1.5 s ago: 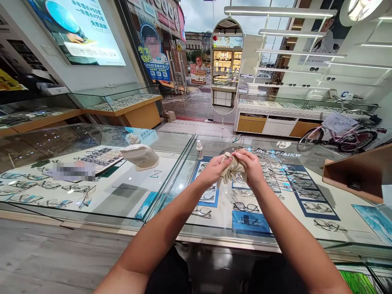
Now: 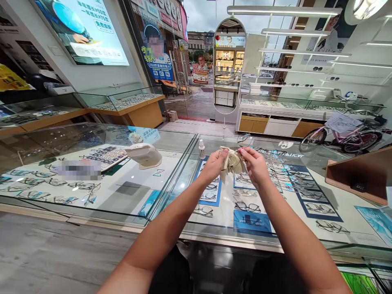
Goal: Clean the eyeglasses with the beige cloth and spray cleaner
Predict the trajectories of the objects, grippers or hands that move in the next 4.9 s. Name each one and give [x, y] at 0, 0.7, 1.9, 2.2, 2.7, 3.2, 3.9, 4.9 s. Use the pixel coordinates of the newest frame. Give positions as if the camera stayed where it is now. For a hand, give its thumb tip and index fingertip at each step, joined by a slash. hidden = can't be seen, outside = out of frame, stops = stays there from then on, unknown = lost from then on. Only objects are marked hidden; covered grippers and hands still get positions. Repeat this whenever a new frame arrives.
thin black-framed eyeglasses: [243, 145] [224, 162] [226, 162] [226, 163] [226, 165] [228, 165] [251, 151] [245, 151]
beige cleaning cloth: [232, 163] [220, 179] [224, 164] [225, 165] [224, 167] [223, 164] [225, 176] [237, 172]
left hand: [229, 149]/[232, 157] [225, 153]/[227, 165] [231, 159]/[232, 157] [231, 161]/[231, 157] [230, 153]/[232, 160] [232, 157]/[230, 157] [235, 163]/[233, 168] [245, 169]/[245, 174]
right hand: [240, 150]/[239, 152] [226, 171]/[221, 171] [232, 163]/[232, 168] [231, 166]/[232, 168] [229, 167]/[230, 170] [232, 164]/[233, 167] [257, 148]/[257, 150] [241, 156]/[241, 160]

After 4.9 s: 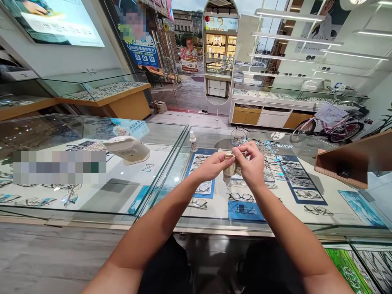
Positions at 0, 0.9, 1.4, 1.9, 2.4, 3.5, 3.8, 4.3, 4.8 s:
thin black-framed eyeglasses: [238, 142] [237, 143] [238, 143] [242, 144] [251, 141] [251, 140] [245, 140] [241, 141] [241, 143]
beige cleaning cloth: [229, 164] [229, 167] [230, 165] [233, 164] [209, 165] [224, 167] [233, 161] stops
left hand: [238, 161]/[238, 166] [237, 155]/[238, 162] [241, 160]/[240, 157] [235, 151]/[238, 154] [217, 150]/[209, 161] [227, 150]/[225, 158] [227, 163]/[235, 154] [235, 160]/[239, 152] [238, 160]/[240, 157]
right hand: [234, 148]/[233, 152] [232, 148]/[232, 153] [232, 149]/[231, 152] [242, 143]/[241, 144] [254, 138]/[253, 139] [244, 142]/[243, 144] [239, 145]/[241, 152] [234, 148]/[237, 153] [235, 147]/[236, 152]

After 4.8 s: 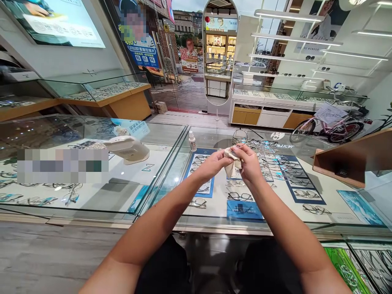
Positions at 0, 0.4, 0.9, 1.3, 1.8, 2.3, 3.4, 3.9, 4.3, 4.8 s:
thin black-framed eyeglasses: [239, 143] [239, 143] [239, 142] [241, 141] [230, 146] [225, 147] [237, 143] [241, 146] [229, 141] [226, 138]
beige cleaning cloth: [232, 162] [231, 161] [232, 160] [233, 159] [221, 148] [222, 150] [203, 150] [202, 157] stops
left hand: [236, 160]/[238, 156] [236, 157]/[239, 156] [239, 162]/[238, 159] [233, 153]/[237, 161] [216, 138]/[223, 145] [226, 148]/[228, 149] [210, 149]/[201, 151] [233, 155]/[233, 154] [214, 140]/[215, 142] [208, 137]/[210, 134]

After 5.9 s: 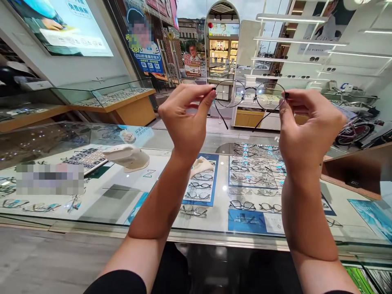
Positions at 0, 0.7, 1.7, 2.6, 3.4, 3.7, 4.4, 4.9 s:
thin black-framed eyeglasses: [250, 94] [245, 97] [250, 98] [238, 95] [238, 95] [239, 97] [236, 130] [238, 132]
left hand: [216, 93]/[216, 87] [216, 97]/[217, 91] [221, 97]/[218, 92] [207, 94]/[209, 88] [209, 96]/[212, 91] [210, 97]/[213, 92] [224, 115]/[229, 115] [229, 116]/[230, 116]
right hand: [289, 103]/[278, 93] [276, 105]/[269, 99] [278, 106]/[271, 97] [270, 104]/[263, 94] [278, 94]/[268, 88] [275, 94]/[268, 87] [241, 129]/[242, 130] [243, 134]/[246, 135]

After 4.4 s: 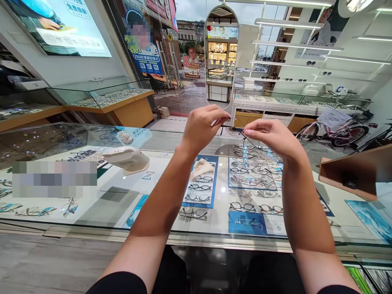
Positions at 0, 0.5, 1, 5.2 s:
thin black-framed eyeglasses: [239, 133] [240, 135] [242, 136] [250, 161]
left hand: [227, 118]/[231, 119] [232, 120]/[232, 120] [234, 117]/[231, 116] [246, 169]/[242, 170]

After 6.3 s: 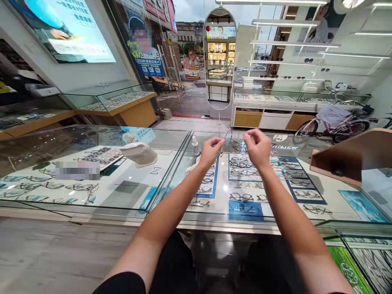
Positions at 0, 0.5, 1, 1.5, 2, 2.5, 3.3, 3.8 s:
left hand: [226, 140]/[225, 143] [227, 145]/[226, 146] [229, 148]/[227, 149] [227, 147]/[226, 149] [225, 145]/[223, 148] [223, 147]/[224, 149] [220, 142]/[218, 145] [224, 143]/[221, 145]
right hand: [245, 134]/[244, 137] [230, 147]/[231, 149] [231, 147]/[232, 149] [230, 148]/[232, 150] [233, 147]/[234, 150] [247, 142]/[245, 142] [234, 152]/[233, 152] [224, 155]/[227, 148]

